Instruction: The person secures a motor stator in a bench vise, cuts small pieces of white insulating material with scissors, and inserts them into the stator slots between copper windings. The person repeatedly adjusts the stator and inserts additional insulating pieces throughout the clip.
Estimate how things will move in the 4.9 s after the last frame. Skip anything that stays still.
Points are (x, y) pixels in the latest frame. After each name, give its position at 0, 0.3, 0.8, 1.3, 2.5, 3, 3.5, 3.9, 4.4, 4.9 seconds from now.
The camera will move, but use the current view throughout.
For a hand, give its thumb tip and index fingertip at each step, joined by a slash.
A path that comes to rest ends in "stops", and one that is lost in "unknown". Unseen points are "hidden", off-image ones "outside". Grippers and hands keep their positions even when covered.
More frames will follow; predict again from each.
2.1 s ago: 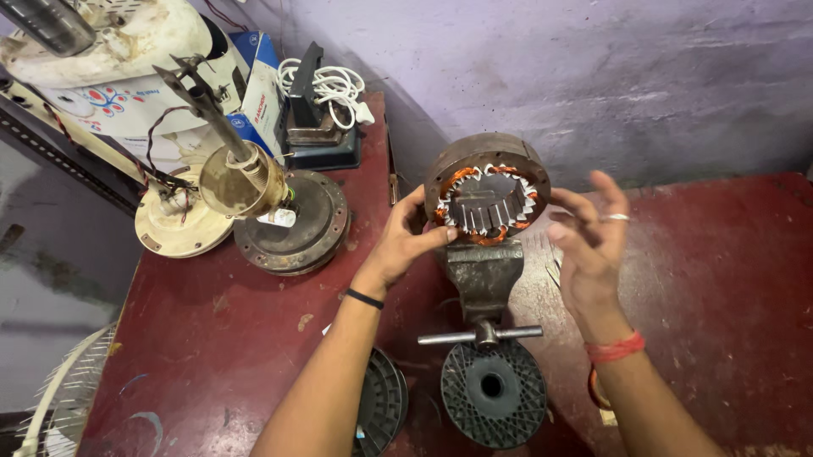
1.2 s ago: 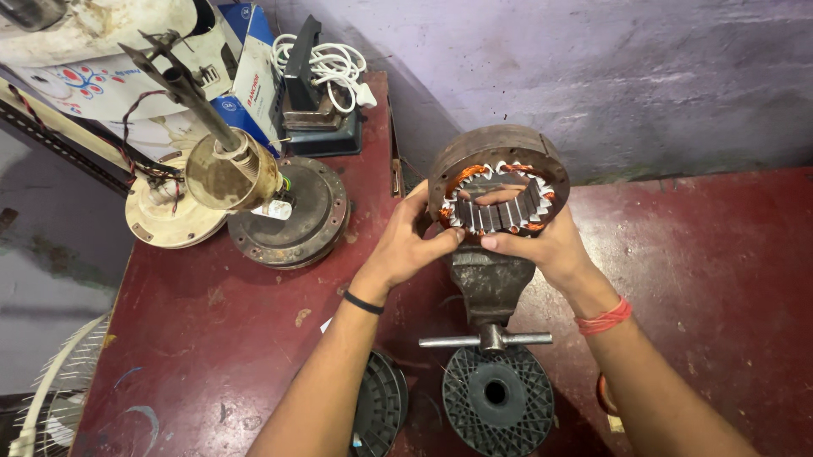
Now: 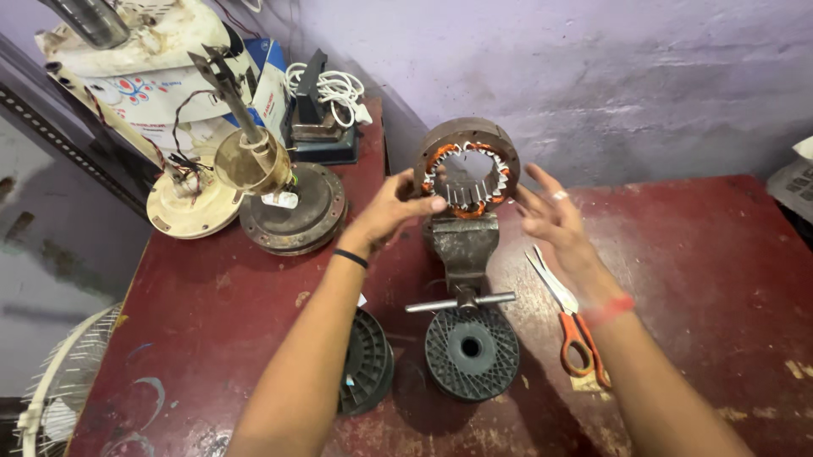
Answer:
orange-handled scissors: (568, 315) (568, 315) (576, 325) (573, 325) (567, 328) (611, 305) (594, 315) (600, 349) (544, 356) (581, 299)
white insulating sheet: (361, 300) (361, 300) (353, 294) (351, 290) (339, 300) (348, 301) (348, 302) (364, 239) (465, 300) (497, 345)
left hand: (442, 203)/(444, 175) (365, 193)/(368, 183) (351, 308)/(352, 275) (349, 290)/(347, 276) (344, 290)/(348, 269) (335, 318)/(358, 283) (344, 302)/(345, 290) (360, 236)/(362, 231) (470, 294)/(460, 281) (486, 342)/(491, 342)
right hand: (523, 224)/(530, 166) (571, 333)/(573, 319) (567, 368)/(570, 341) (573, 363)/(588, 338) (591, 363)/(600, 328) (632, 353)/(625, 311) (586, 371)/(578, 292) (573, 406)/(549, 343) (509, 390)/(526, 331) (528, 329)/(549, 279)

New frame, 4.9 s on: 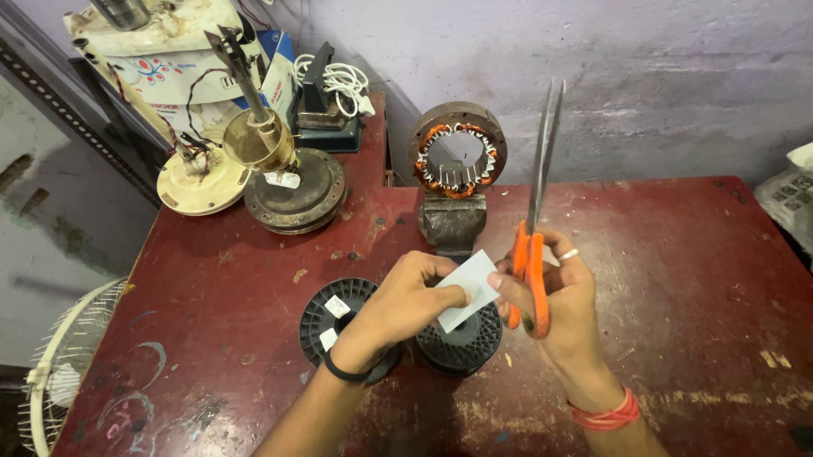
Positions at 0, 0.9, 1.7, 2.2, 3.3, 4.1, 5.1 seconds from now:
orange-handled scissors: (531, 235) (479, 302) (477, 306) (471, 305) (467, 307) stops
white insulating sheet: (466, 289) (427, 238) (436, 245) (430, 241) (426, 242) (420, 245) (428, 258)
left hand: (461, 296)/(466, 297) (448, 239)/(450, 232) (455, 245)/(457, 244) (449, 241)/(452, 244) (444, 243)/(445, 243) (437, 248)/(440, 241) (445, 259)/(455, 252)
right hand: (497, 280)/(519, 238) (453, 356)/(473, 298) (453, 350)/(468, 314) (452, 347)/(465, 321) (447, 348)/(461, 326) (445, 352)/(457, 331) (444, 354)/(455, 329)

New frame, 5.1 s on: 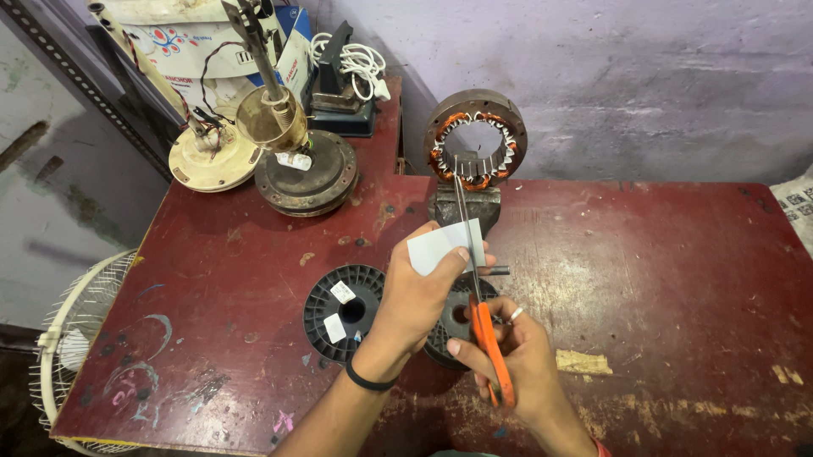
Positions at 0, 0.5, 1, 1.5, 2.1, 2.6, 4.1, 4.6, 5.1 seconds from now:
orange-handled scissors: (479, 302) (479, 303) (478, 302) (483, 292) (572, 284) (531, 289) (502, 291) stops
white insulating sheet: (446, 246) (447, 247) (446, 247) (452, 256) (367, 211) (378, 258) stops
small white insulating strip: hidden hidden hidden hidden hidden (428, 209) (468, 240) stops
left hand: (464, 249)/(474, 242) (466, 249)/(474, 243) (469, 249)/(473, 244) (475, 258)/(478, 252) (381, 223)/(365, 211) (421, 226)/(417, 194) (481, 234)/(485, 238) (478, 235)/(484, 242) (478, 234)/(483, 234)
right hand: (454, 346)/(466, 321) (453, 345)/(467, 323) (452, 343)/(469, 325) (455, 331)/(472, 314) (547, 309)/(564, 291) (505, 331)/(524, 293) (476, 328)/(496, 297) (477, 329)/(491, 302) (478, 327)/(495, 306)

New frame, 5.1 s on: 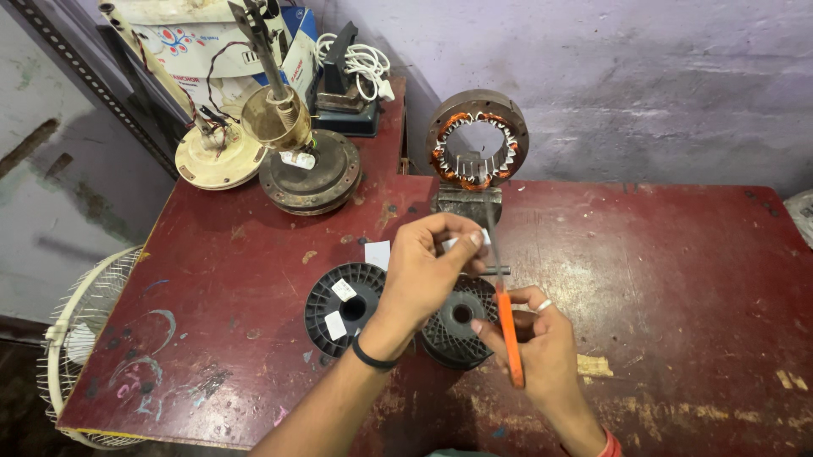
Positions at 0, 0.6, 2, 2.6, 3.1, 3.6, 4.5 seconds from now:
orange-handled scissors: (502, 292) (517, 286) (498, 285) (496, 286) (586, 286) (566, 298) (584, 313)
small white insulating strip: (466, 241) (465, 228) (471, 229) (467, 233) (437, 218) (437, 219) (485, 255)
left hand: (479, 233)/(484, 234) (458, 220)/(457, 217) (471, 230)/(451, 217) (469, 232)/(449, 219) (418, 220)/(420, 206) (424, 221)/(421, 212) (483, 271)/(484, 236)
right hand: (479, 326)/(496, 305) (486, 321)/(504, 299) (469, 318)/(489, 292) (468, 322)/(485, 301) (573, 315)/(604, 293) (563, 328)/(584, 315) (495, 266)/(494, 242)

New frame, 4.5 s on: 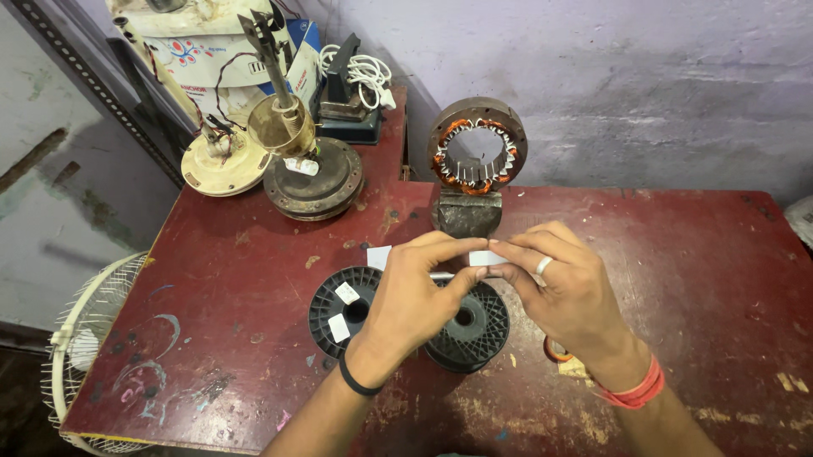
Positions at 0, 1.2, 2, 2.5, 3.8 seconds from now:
small white insulating strip: (485, 258) (482, 260) (494, 229) (503, 235) (498, 220)
left hand: (483, 273)/(484, 239) (466, 263)/(476, 253) (484, 237)/(491, 237) (495, 244)/(495, 260) (488, 236)/(483, 252)
right hand: (494, 268)/(493, 244) (490, 266)/(488, 254) (494, 239)/(489, 230) (506, 235)/(501, 240) (497, 223)/(491, 225)

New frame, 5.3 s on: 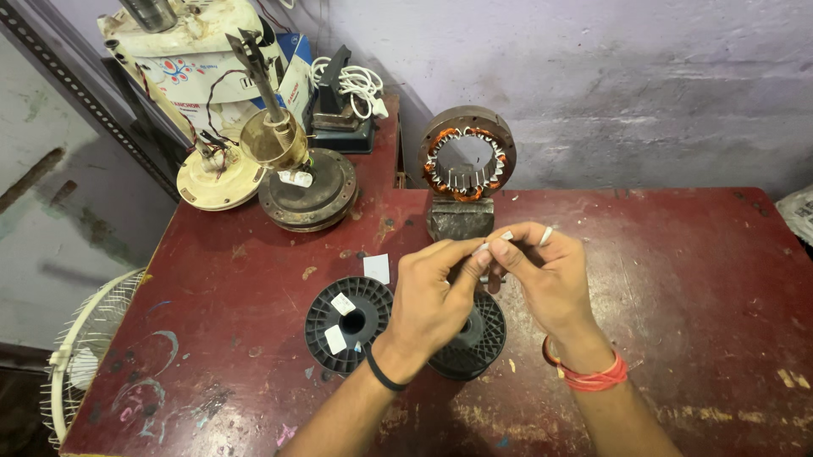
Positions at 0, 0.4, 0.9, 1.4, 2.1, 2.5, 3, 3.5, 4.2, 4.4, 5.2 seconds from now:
small white insulating strip: (497, 240) (501, 243) (489, 253) (477, 248) (463, 189) (459, 192) (459, 190) (452, 190) (441, 183) stops
left hand: (487, 254)/(491, 241) (488, 253)/(493, 262) (484, 254)/(486, 277) (459, 248)/(461, 268) (392, 137)/(400, 129) (449, 191)/(418, 124) (447, 188)/(427, 136) (442, 185)/(430, 148) (442, 193)/(440, 156) stops
right hand: (500, 243)/(492, 245) (502, 246)/(495, 248) (507, 245)/(496, 259) (494, 260)/(492, 230) (469, 199)/(473, 193) (464, 200)/(467, 198) (463, 197)/(467, 196) (457, 196)/(459, 196) (448, 186)/(448, 192) stops

